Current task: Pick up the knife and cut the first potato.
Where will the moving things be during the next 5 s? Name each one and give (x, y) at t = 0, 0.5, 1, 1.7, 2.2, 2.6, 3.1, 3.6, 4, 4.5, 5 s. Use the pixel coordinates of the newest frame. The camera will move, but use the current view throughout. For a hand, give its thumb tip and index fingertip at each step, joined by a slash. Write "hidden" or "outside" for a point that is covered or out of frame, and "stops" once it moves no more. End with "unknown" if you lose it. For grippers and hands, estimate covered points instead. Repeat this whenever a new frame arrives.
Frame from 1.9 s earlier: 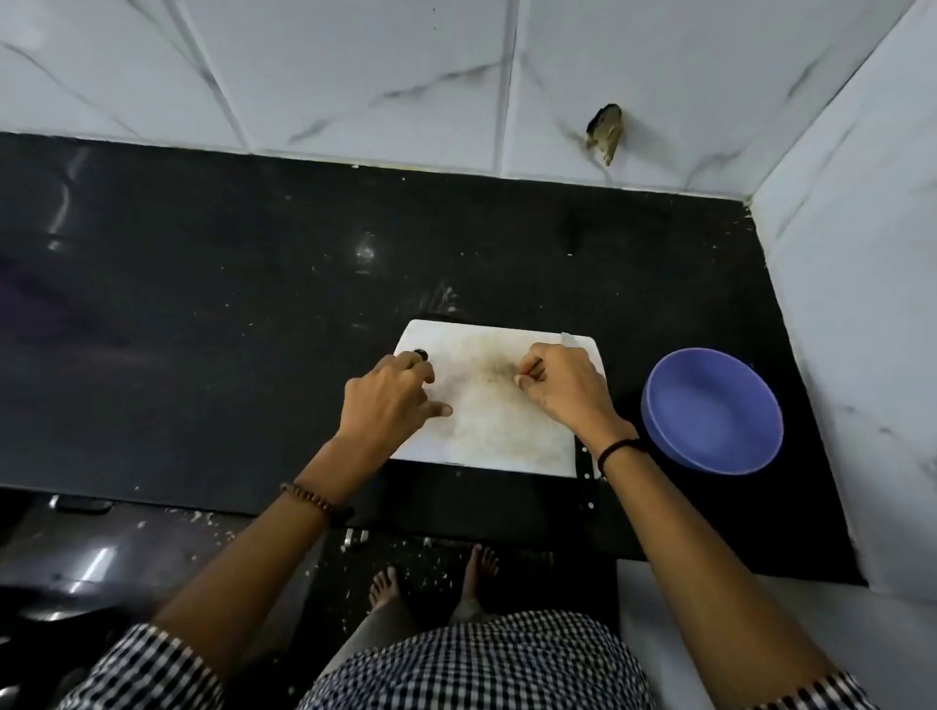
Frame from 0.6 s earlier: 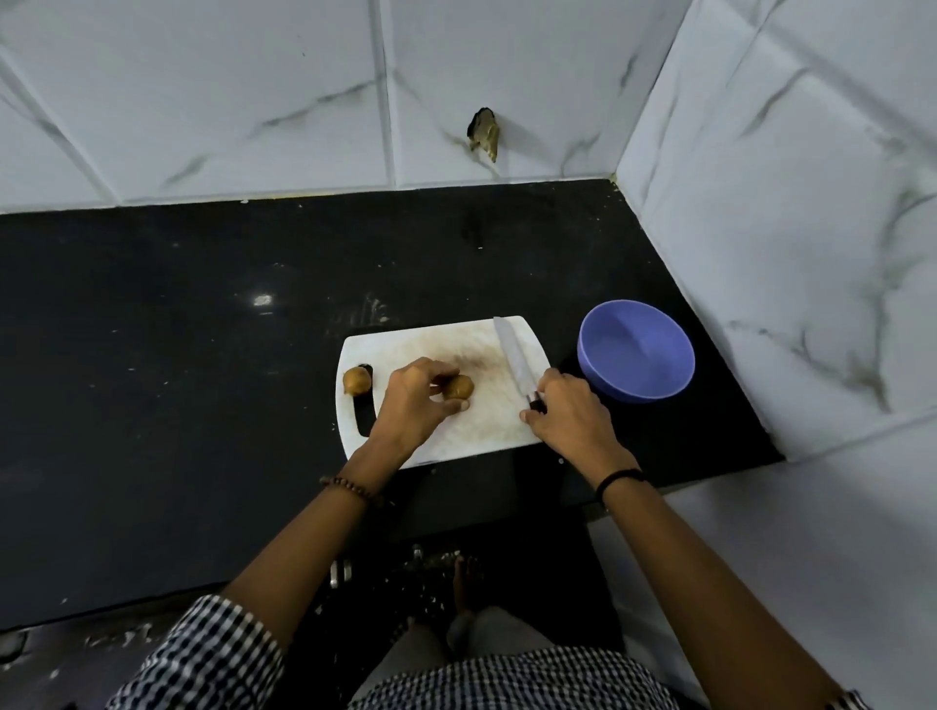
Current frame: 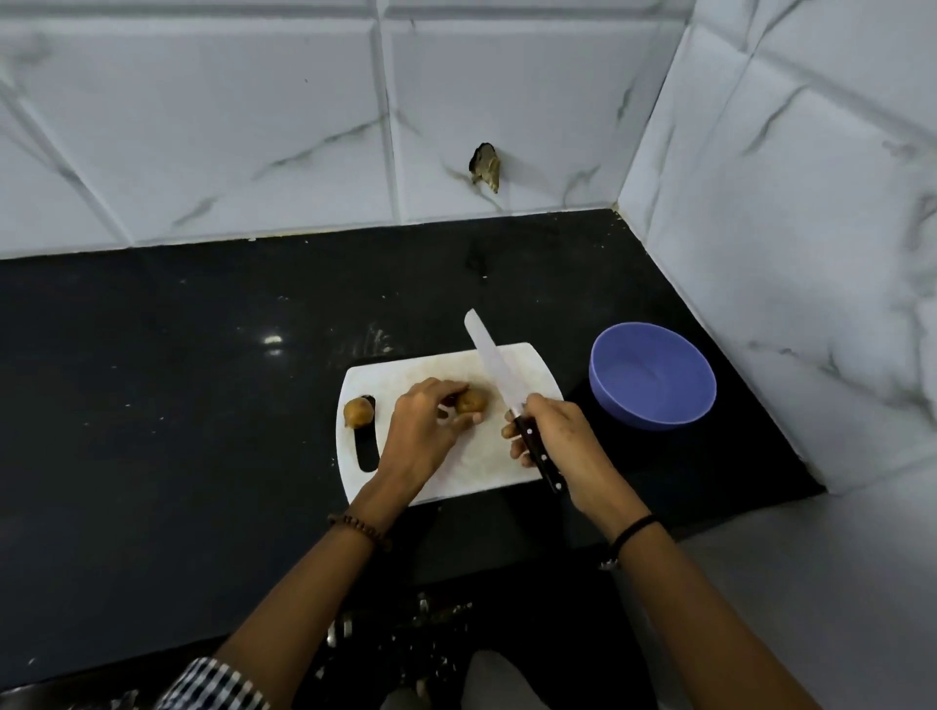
black-handled kitchen knife: (512, 397) (519, 383) (496, 397) (500, 415) (494, 420) (481, 410) (502, 447) (535, 485) (545, 456) (544, 434) (542, 440)
small brown potato: (470, 400) (483, 397) (487, 433) (481, 457) (470, 457) (469, 458) (473, 453) (472, 456) (495, 456) (493, 439) (488, 472)
left hand: (478, 415)/(469, 383) (484, 403)/(469, 375) (475, 409)/(471, 383) (483, 416)/(474, 394) (479, 410)/(471, 396) (477, 411)/(470, 401) (474, 402)/(466, 390) (462, 402)/(449, 378) (408, 381)/(396, 374) (494, 382)/(476, 387) (472, 416)/(478, 402)
right hand: (527, 406)/(505, 421) (510, 388)/(515, 416) (506, 387)/(499, 415) (504, 422)/(515, 428) (500, 422)/(515, 439) (486, 412)/(498, 421) (505, 449)/(525, 458) (548, 487)/(562, 498) (551, 457)/(553, 464) (550, 435)/(549, 446) (549, 442)/(547, 450)

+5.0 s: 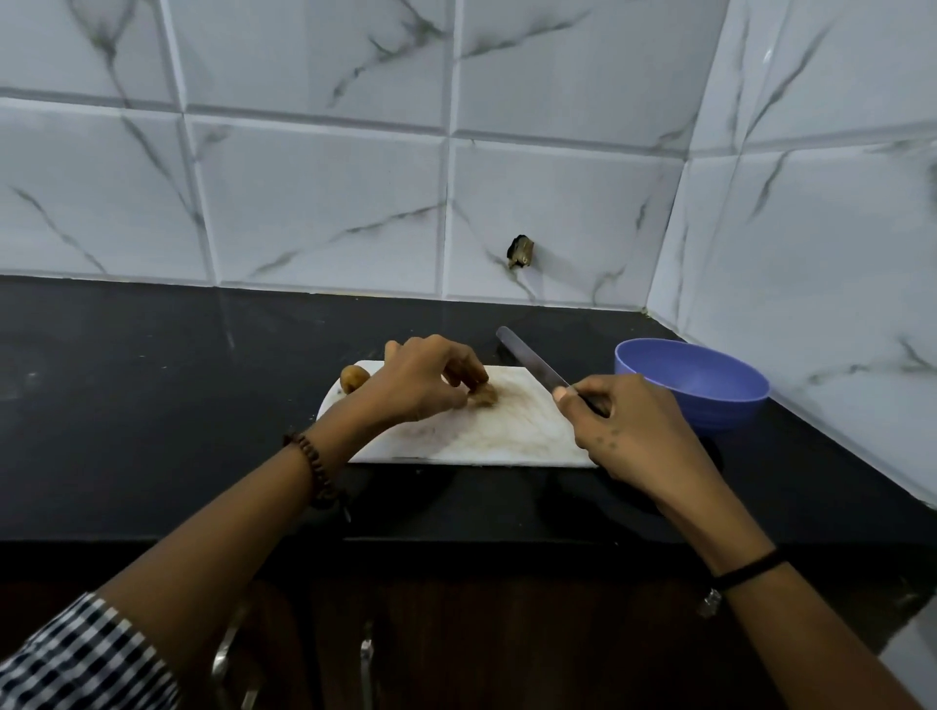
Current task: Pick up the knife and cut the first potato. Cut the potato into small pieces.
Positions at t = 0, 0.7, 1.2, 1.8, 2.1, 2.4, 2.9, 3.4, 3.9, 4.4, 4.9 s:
black-handled kitchen knife: (550, 378) (505, 403) (493, 395) (511, 429) (533, 441) (552, 419) (520, 366) (521, 358) (529, 353) (494, 378) (483, 393)
small brown potato: (482, 395) (475, 404) (472, 405) (473, 406) (471, 406) (479, 404) (483, 405) (484, 404) (476, 410) (462, 404) (462, 404)
left hand: (476, 388)/(485, 377) (491, 399)/(487, 395) (484, 397)/(482, 393) (480, 397)/(475, 389) (480, 396)/(478, 380) (465, 380)/(464, 369) (405, 361)/(383, 376) (472, 393)/(501, 378) (464, 392)/(475, 382) (476, 397)/(460, 389) (473, 393)/(466, 388)
right hand: (559, 382)/(558, 408) (509, 407)/(514, 417) (500, 403)/(507, 419) (514, 435)/(527, 448) (545, 445)/(568, 468) (561, 424)/(561, 430) (529, 371)/(524, 391) (527, 363)/(523, 387) (536, 361)/(529, 377) (504, 387)/(505, 411) (494, 395)/(483, 396)

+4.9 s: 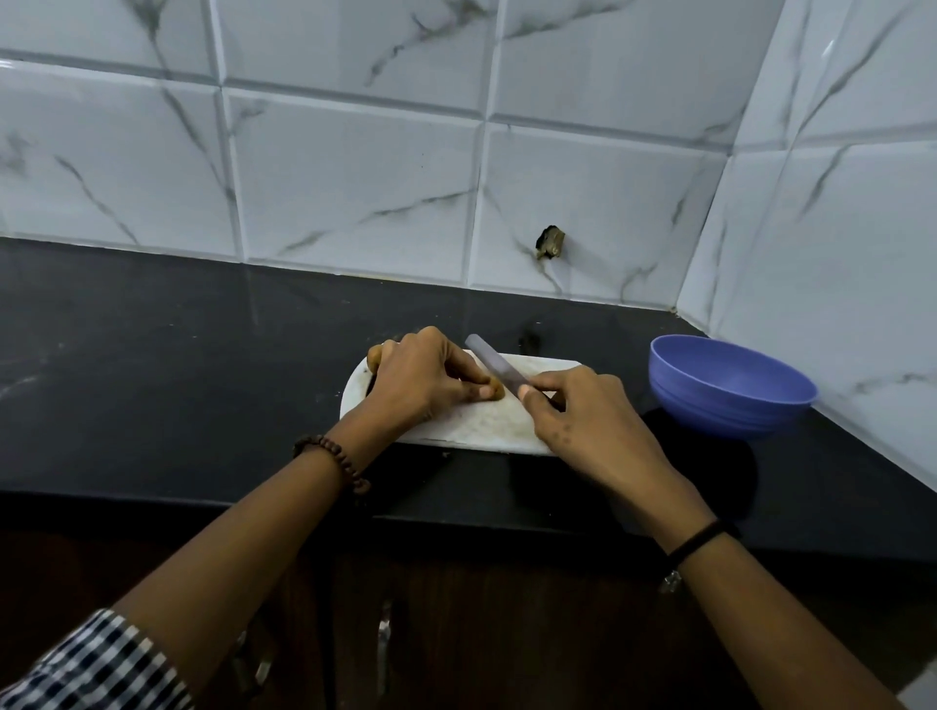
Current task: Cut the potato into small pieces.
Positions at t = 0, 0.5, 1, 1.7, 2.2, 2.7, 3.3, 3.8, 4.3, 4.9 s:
black-handled kitchen knife: (514, 379) (504, 385) (555, 426) (559, 374) (560, 385) (526, 387) (506, 388) (497, 400) (543, 430) (593, 416)
left hand: (502, 379)/(494, 373) (497, 376)/(493, 368) (498, 377)/(496, 367) (440, 356)/(439, 349) (499, 371)/(495, 374) (486, 378)/(491, 380) (488, 372)/(488, 372) (489, 371)/(483, 371) (484, 374)/(488, 369) (497, 395)/(507, 390)
right hand: (526, 381)/(513, 382) (516, 393)/(527, 413) (570, 432)/(578, 456) (574, 382)/(562, 390) (569, 392)/(562, 388) (540, 391)/(528, 390) (513, 400)/(518, 412) (509, 427)/(509, 419) (561, 441)/(562, 448) (606, 419)/(595, 413)

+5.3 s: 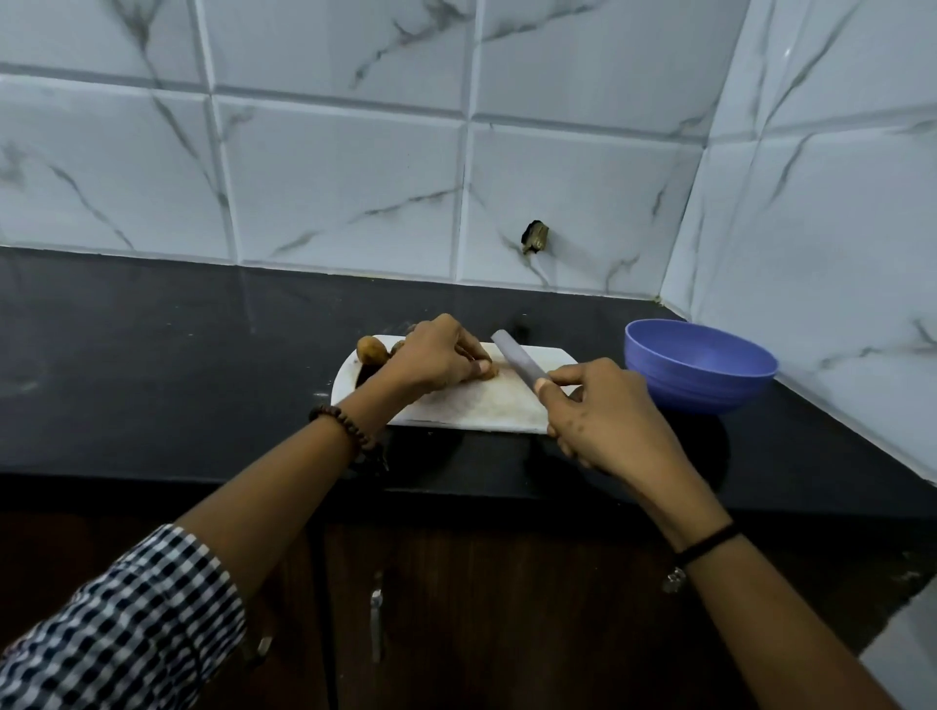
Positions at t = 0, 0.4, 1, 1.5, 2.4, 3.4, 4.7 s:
black-handled kitchen knife: (530, 369) (508, 369) (511, 390) (553, 375) (539, 394) (565, 388) (516, 378)
small brown potato: (489, 370) (488, 372) (482, 371) (487, 370) (421, 358) (447, 366) (476, 370)
left hand: (492, 367)/(491, 364) (488, 365)/(485, 364) (482, 363)/(483, 363) (465, 359)/(475, 353) (412, 352)/(427, 351) (456, 363)/(452, 359) (479, 359)/(475, 356)
right hand: (542, 374)/(533, 380) (523, 375)/(518, 405) (521, 399)/(536, 419) (563, 377)/(560, 401) (548, 396)/(556, 406) (576, 392)/(576, 410) (525, 383)/(525, 397)

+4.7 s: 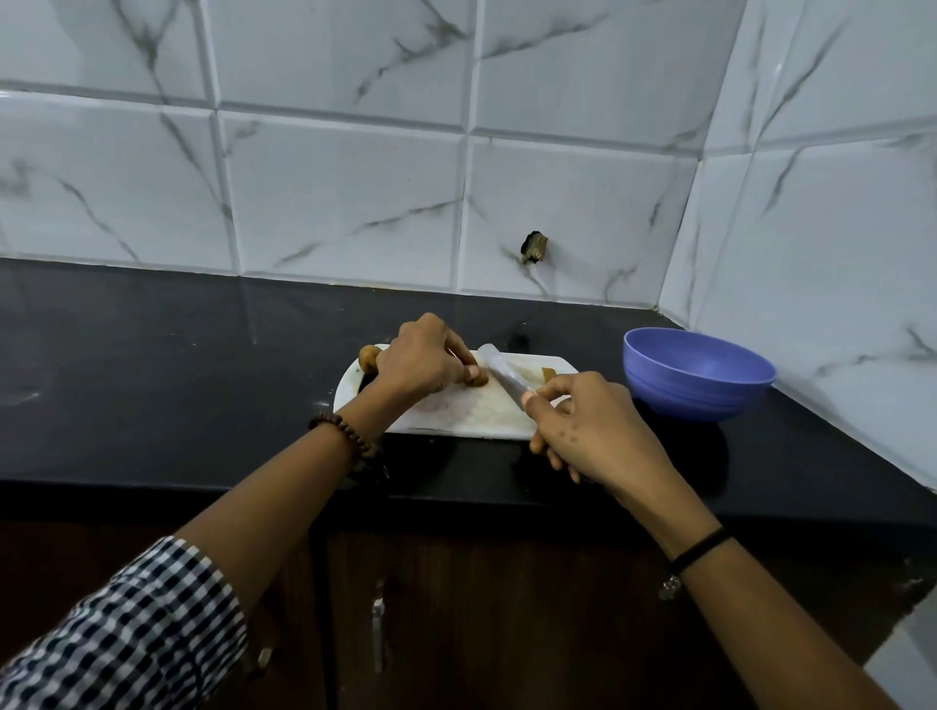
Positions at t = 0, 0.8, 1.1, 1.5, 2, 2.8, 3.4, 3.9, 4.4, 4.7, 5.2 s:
black-handled kitchen knife: (517, 385) (492, 389) (511, 404) (560, 395) (568, 390) (524, 388) (510, 384) (499, 396) (536, 403) (513, 384) (501, 391)
right hand: (526, 390)/(525, 405) (504, 403)/(509, 404) (520, 413)/(544, 433) (576, 396)/(568, 411) (583, 393)/(574, 399) (531, 396)/(533, 400) (517, 393)/(520, 404) (514, 406)/(530, 419) (550, 406)/(559, 419) (522, 392)/(533, 403) (507, 397)/(521, 403)

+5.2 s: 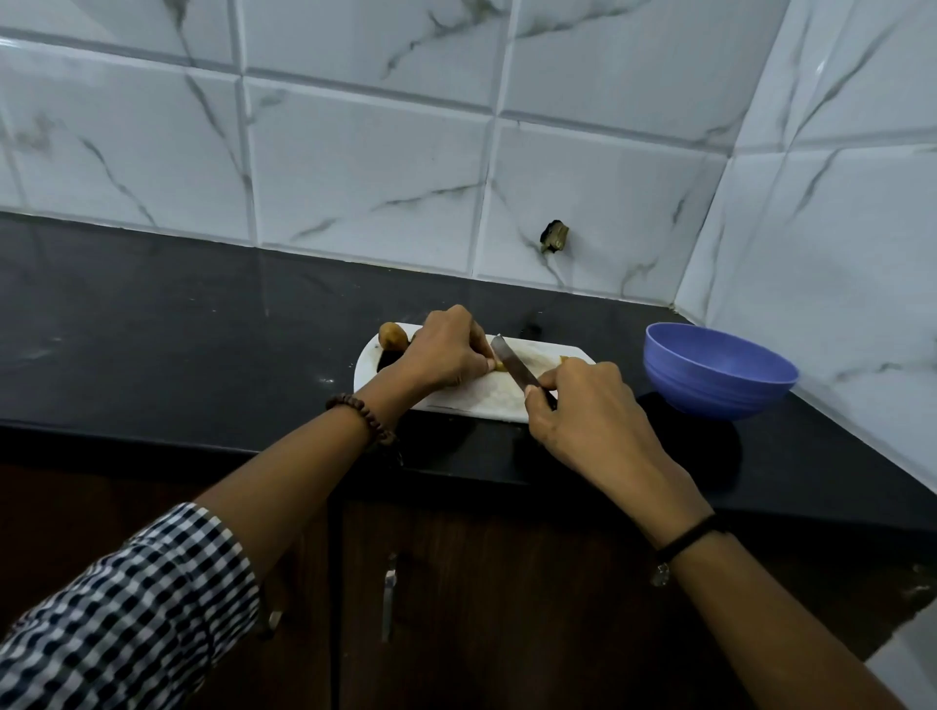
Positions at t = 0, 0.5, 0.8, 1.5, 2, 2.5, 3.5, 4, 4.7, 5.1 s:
black-handled kitchen knife: (523, 375) (518, 381) (546, 394) (516, 389) (584, 383) (587, 386) (531, 363) (515, 354) (543, 399) (566, 381)
small brown potato: (498, 365) (493, 363) (501, 364) (445, 339) (443, 335) (446, 333) (503, 364) (500, 364) (497, 364) (504, 367)
left hand: (492, 359)/(491, 359) (494, 356)/(491, 360) (496, 354)/(489, 357) (430, 342)/(454, 338) (437, 323)/(433, 315) (436, 326)/(425, 318) (501, 360)/(498, 352) (498, 359)/(498, 353) (488, 355)/(491, 350) (443, 325)/(434, 319)
right hand: (530, 380)/(541, 388) (530, 395)/(543, 418) (563, 400)/(573, 426) (531, 399)/(531, 409) (596, 393)/(597, 396) (601, 393)/(599, 401) (540, 371)/(539, 382) (525, 365)/(539, 380) (559, 407)/(566, 421) (581, 381)/(572, 392)

